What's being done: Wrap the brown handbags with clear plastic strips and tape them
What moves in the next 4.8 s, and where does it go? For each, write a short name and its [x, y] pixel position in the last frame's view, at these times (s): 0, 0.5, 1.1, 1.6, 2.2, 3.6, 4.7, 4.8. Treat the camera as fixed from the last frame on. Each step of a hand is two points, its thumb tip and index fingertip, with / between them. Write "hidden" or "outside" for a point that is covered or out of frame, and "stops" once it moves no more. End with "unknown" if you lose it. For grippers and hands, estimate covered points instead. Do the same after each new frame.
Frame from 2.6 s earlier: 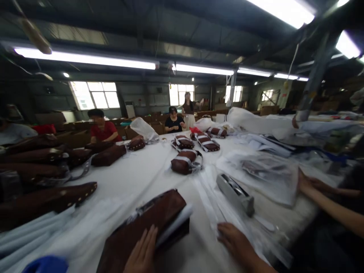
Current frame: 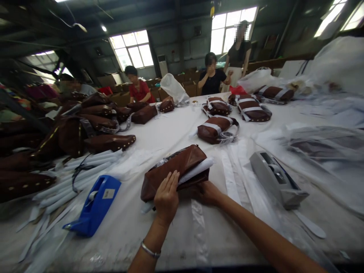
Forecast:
brown leather handbag: [174, 173] [187, 185] [185, 186] [185, 187] [185, 186] [186, 188] stops
clear plastic strip: [197, 215] [199, 222] [199, 214] [198, 214] [198, 181] [203, 192] [203, 183] [202, 181]
left hand: [171, 190]/[179, 173] [185, 204]/[196, 196] [187, 204]/[196, 196] [186, 205]/[196, 196] [186, 205]/[195, 197] [194, 208]/[203, 198] [193, 210]/[206, 202] [192, 209]/[206, 202]
right hand: [192, 191]/[187, 184] [232, 178]/[223, 173] [193, 162]/[191, 164] [191, 161]/[190, 159] [211, 196]/[199, 193] [188, 170]/[190, 170] outside/[182, 257] [195, 271]/[178, 260]

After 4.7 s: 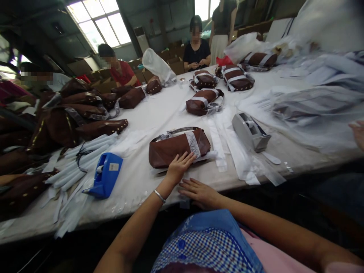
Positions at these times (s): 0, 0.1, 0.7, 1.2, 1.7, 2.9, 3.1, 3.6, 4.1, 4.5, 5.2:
piece of clear tape: hidden hidden hidden hidden hidden hidden hidden [259, 120] [267, 153] [278, 140] [194, 141]
right hand: [194, 201]/[180, 193] [191, 200]/[178, 196] [219, 195]/[208, 194] [215, 184]/[203, 183] [187, 138]/[185, 139] [195, 131]/[192, 128] [238, 126]/[238, 122] [260, 123]/[260, 126] [270, 145]/[266, 150] [288, 142]/[277, 143] [197, 149]/[198, 149]

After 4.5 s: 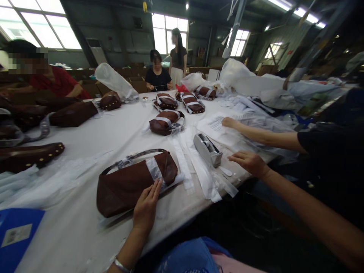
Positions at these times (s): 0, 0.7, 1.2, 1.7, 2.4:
brown leather handbag: [136, 184] [139, 181] stops
piece of clear tape: [227, 158] [159, 169] [152, 164] [152, 161] hidden
left hand: [151, 197]/[161, 181] [155, 194]/[161, 181] [159, 192]/[162, 181] [159, 192]/[162, 181] [116, 218]/[125, 201]
right hand: [234, 160]/[227, 160] [163, 177]/[164, 177] [152, 165]/[152, 159] [146, 154]/[144, 151] [160, 194]/[150, 185]

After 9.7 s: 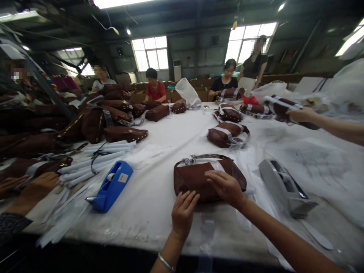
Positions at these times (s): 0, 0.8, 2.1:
clear plastic strip: [218, 168] [224, 182] hidden
clear plastic strip: [207, 229] [209, 221] hidden
right hand: [210, 180]/[204, 176] [197, 167]/[198, 166] unknown

